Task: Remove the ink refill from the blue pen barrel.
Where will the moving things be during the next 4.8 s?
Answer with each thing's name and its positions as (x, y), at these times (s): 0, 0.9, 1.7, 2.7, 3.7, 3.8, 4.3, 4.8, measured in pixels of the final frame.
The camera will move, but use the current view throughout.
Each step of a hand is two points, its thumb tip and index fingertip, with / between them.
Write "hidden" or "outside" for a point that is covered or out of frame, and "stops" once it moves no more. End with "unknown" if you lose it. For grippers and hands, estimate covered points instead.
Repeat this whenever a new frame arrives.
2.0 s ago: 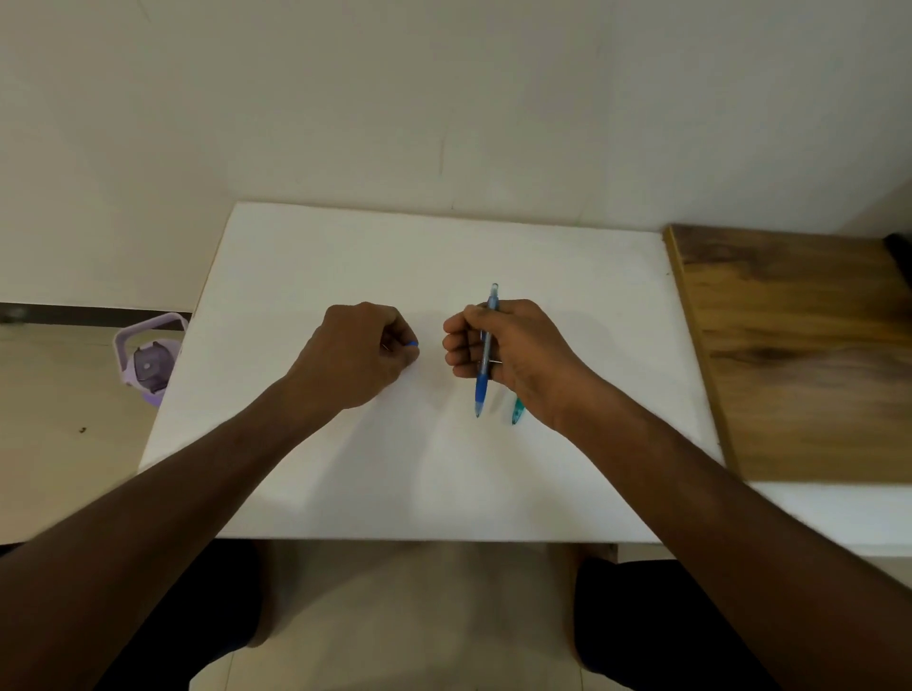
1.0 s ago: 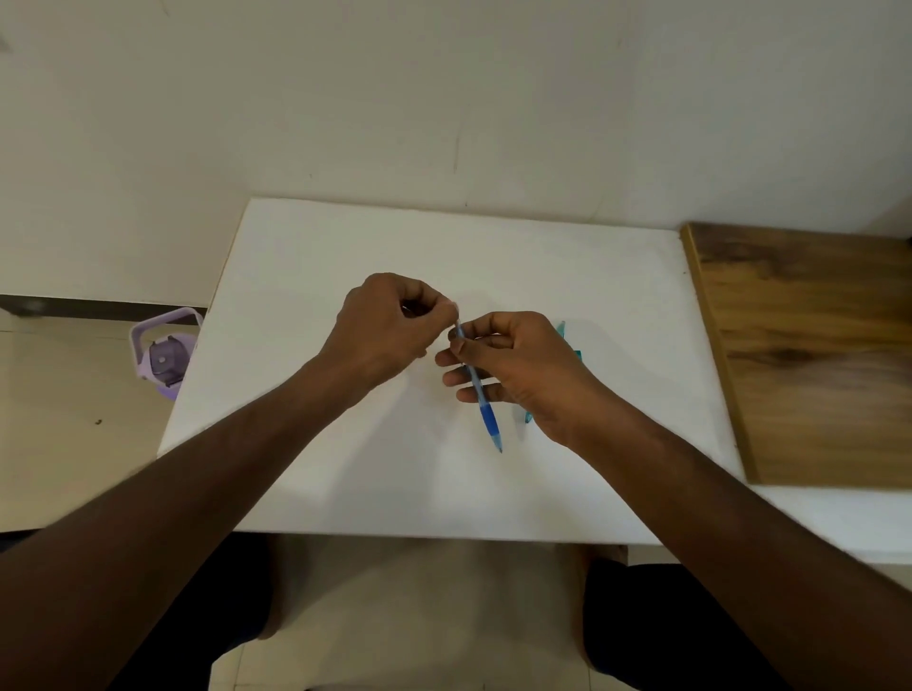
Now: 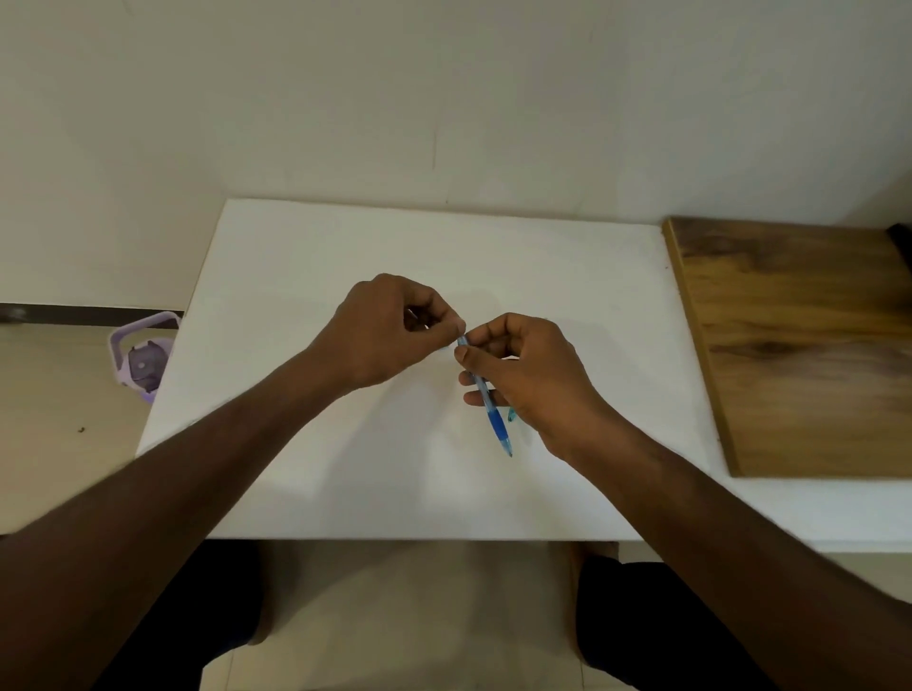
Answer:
blue mechanical pencil: (486, 398) (446, 424) stops
purple lead refill tube: hidden hidden (408, 339) (392, 345) (450, 305) (453, 303) (467, 291) (460, 292)
small dark blue tube cap: hidden hidden (433, 335) hidden (476, 365) stops
tiny grey eraser plug: (462, 338) (431, 332) stops
left hand: (457, 322)/(456, 330) (430, 303)/(410, 310) (437, 345)/(418, 335) (420, 296)/(421, 290) (335, 230)/(463, 230) (338, 234)/(459, 228) (322, 222)/(448, 221) (345, 217)/(455, 230)
right hand: (455, 344)/(468, 344) (433, 368)/(461, 375) (442, 322)/(442, 331) (464, 362)/(478, 350) (427, 305)/(440, 287) (431, 304)/(444, 286) (446, 287)/(454, 278) (443, 287)/(448, 273)

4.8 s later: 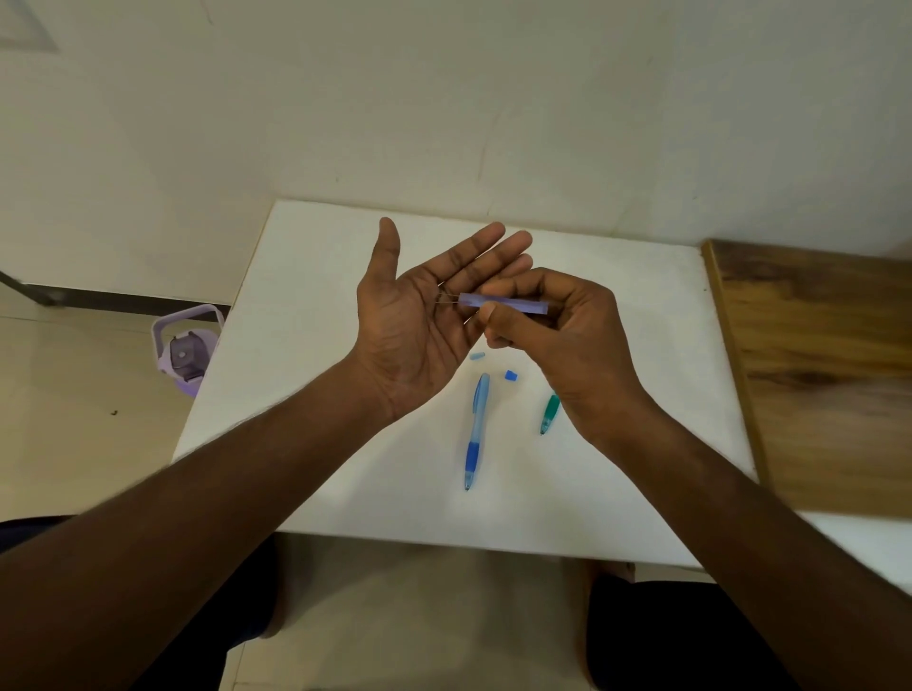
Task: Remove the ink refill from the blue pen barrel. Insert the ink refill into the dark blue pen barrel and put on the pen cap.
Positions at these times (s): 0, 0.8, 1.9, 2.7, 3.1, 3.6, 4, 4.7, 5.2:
blue mechanical pencil: (476, 432) (476, 432) (476, 432) (476, 432) (476, 432) (476, 432) (477, 430) (473, 388) (472, 388)
purple lead refill tube: (503, 303) (539, 274) (496, 311) (516, 310) (514, 340) (501, 333) (515, 347) stops
thin pencil lead refill: (447, 296) (478, 260) (471, 280) (451, 345) (446, 349) (446, 344) (454, 327) (442, 302) (441, 304)
left hand: (395, 225)/(498, 242) (432, 244)/(459, 268) (456, 245)/(453, 251) (455, 297)/(456, 309) (454, 305)/(451, 315) (447, 300)/(449, 308) (447, 282)/(448, 291) (428, 247)/(426, 260) (427, 248)/(424, 262)
right hand: (486, 297)/(494, 285) (524, 279)/(523, 261) (489, 314)/(488, 303) (506, 302)/(507, 292) (498, 326)/(516, 328) (492, 330)/(512, 344) (453, 393)/(481, 405) (453, 360)/(470, 366) (453, 362)/(469, 366)

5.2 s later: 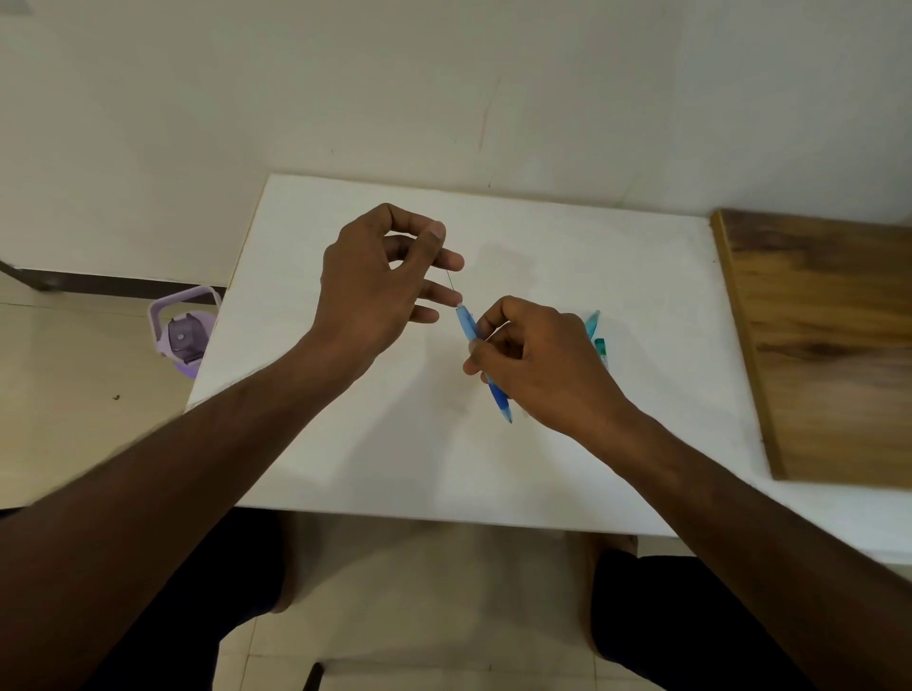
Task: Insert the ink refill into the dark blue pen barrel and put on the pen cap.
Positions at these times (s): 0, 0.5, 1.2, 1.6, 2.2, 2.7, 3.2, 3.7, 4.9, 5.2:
blue mechanical pencil: (484, 363) (481, 362) (484, 353) (482, 353) (487, 342) (495, 317) (472, 256) (442, 276) (450, 264) (446, 268)
tiny grey eraser plug: (472, 316) (472, 316) (472, 316) (472, 316) (472, 316) (472, 316) (472, 316) (472, 316) (488, 234) (485, 239)
thin pencil lead refill: (450, 278) (450, 277) (440, 261) (443, 263) (456, 265) hidden hidden hidden hidden hidden
left hand: (435, 220)/(432, 235) (436, 220)/(433, 233) (425, 209)/(417, 221) (426, 210)/(418, 221) (442, 223)/(433, 235) (475, 247)/(476, 248) (460, 223)/(457, 223) (450, 246)/(445, 246) (462, 253)/(465, 255) (460, 258)/(462, 259)
right hand: (464, 338)/(479, 341) (460, 336)/(476, 340) (467, 324)/(471, 315) (463, 322)/(468, 314) (472, 314)/(476, 304) (486, 297)/(494, 289) (504, 270)/(515, 259) (491, 311)/(488, 304) (504, 230)/(492, 235) (497, 233)/(487, 240)

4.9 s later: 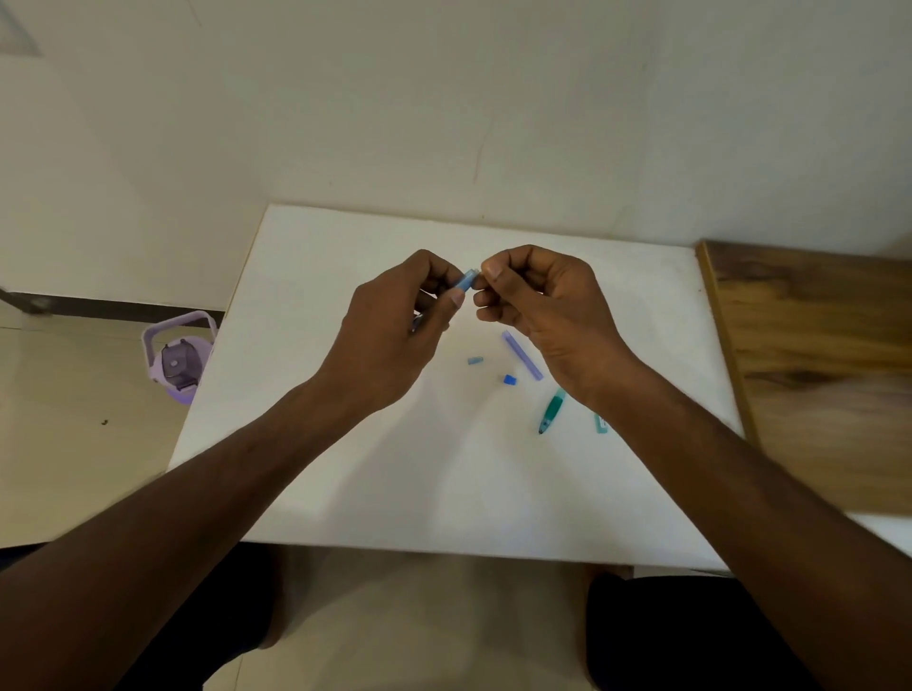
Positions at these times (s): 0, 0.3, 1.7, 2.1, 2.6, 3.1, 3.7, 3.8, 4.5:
blue mechanical pencil: (443, 301) (438, 304) hidden hidden (420, 309) (430, 318) (406, 342) (414, 354) (439, 339)
light blue pencil end cap: (475, 360) (475, 360) hidden hidden (469, 283) (471, 300) (448, 288) (445, 286) (422, 273)
left hand: (456, 288)/(458, 289) (453, 293)/(456, 293) (428, 272)/(434, 268) (438, 279)/(445, 288) (457, 293)/(449, 294) (470, 307)/(468, 313) (417, 256)/(404, 309) (416, 271)/(397, 306) (431, 280)/(451, 277)
right hand: (496, 266)/(484, 271) (490, 269)/(479, 275) (464, 344)/(471, 340) (476, 278)/(469, 265) (482, 277)/(476, 267) (482, 294)/(474, 290) (511, 349)/(517, 354) (512, 351)/(521, 355) (497, 381)/(498, 366)

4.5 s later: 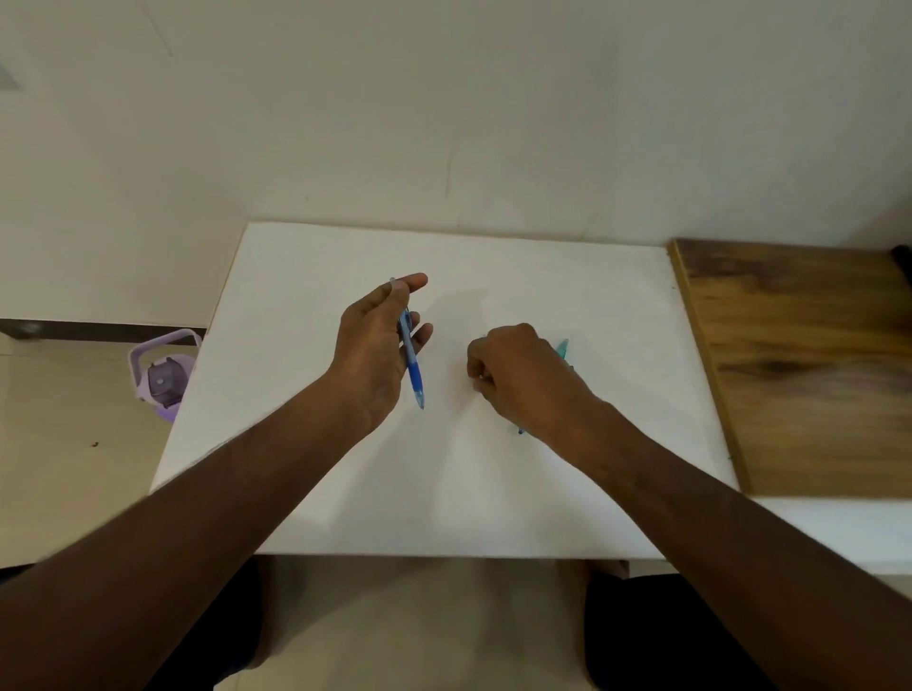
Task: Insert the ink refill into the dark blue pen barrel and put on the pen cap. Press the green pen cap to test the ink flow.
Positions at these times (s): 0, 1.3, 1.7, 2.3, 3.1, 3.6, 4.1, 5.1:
blue mechanical pencil: (408, 343) (419, 395) (429, 396) stops
purple lead refill tube: hidden hidden (483, 347) (437, 312) (431, 316) (468, 334) (505, 351) (598, 397)
small dark blue tube cap: hidden hidden (515, 349) (494, 335) (457, 311) (484, 316) (510, 320) hidden
light blue pencil end cap: (393, 281) hidden hidden hidden hidden hidden hidden (441, 332)
left hand: (403, 287)/(422, 283) (429, 347)/(404, 337) (432, 325)/(402, 317) (448, 298)/(458, 291) (460, 321)/(452, 303) (468, 313)/(465, 312) (520, 334)/(494, 322) (452, 374)/(421, 391)
right hand: (474, 384)/(475, 369) (485, 364)/(476, 369) (487, 351)/(514, 359) (455, 318)/(453, 317) (465, 294)/(464, 279) (466, 295)/(466, 288) (511, 306)/(514, 295) (559, 358)/(589, 359)

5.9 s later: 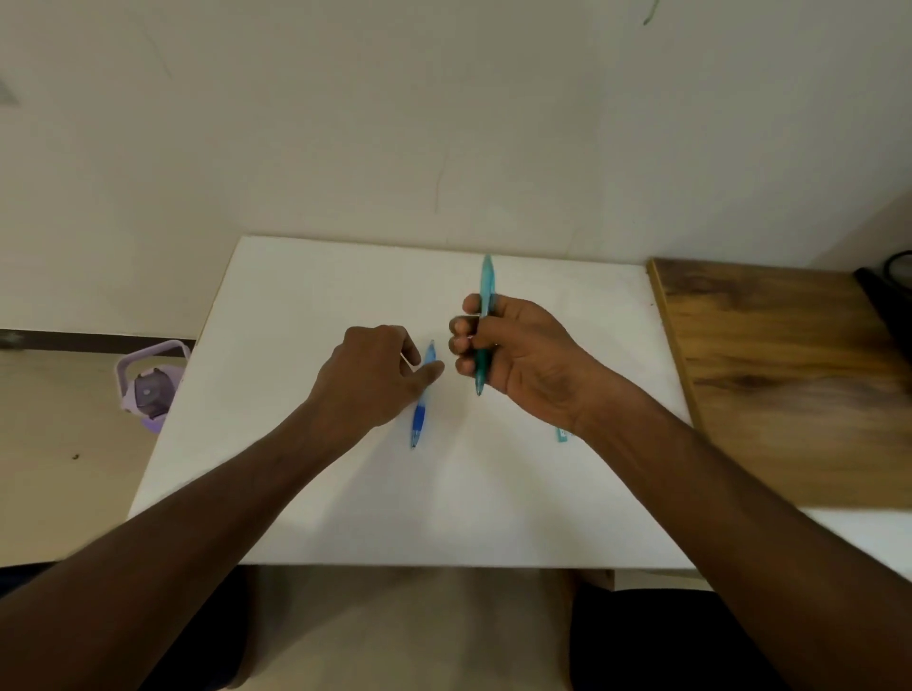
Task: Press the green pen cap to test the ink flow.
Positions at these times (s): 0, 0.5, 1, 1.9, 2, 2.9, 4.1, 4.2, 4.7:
green mechanical pencil: (483, 325) (529, 320) (524, 288) (540, 287) (537, 292) (544, 292) (541, 306) stops
left hand: (443, 364)/(410, 365) (415, 437)/(396, 411) (427, 415)/(403, 318) (444, 482)/(406, 346) stops
right hand: (466, 337)/(457, 312) (556, 212)/(565, 298) (559, 158)/(567, 263) (574, 171)/(572, 271) (560, 182)/(571, 273) (578, 166)/(573, 279) (573, 195)/(571, 284) (572, 197)/(572, 283) (585, 190)/(574, 283)

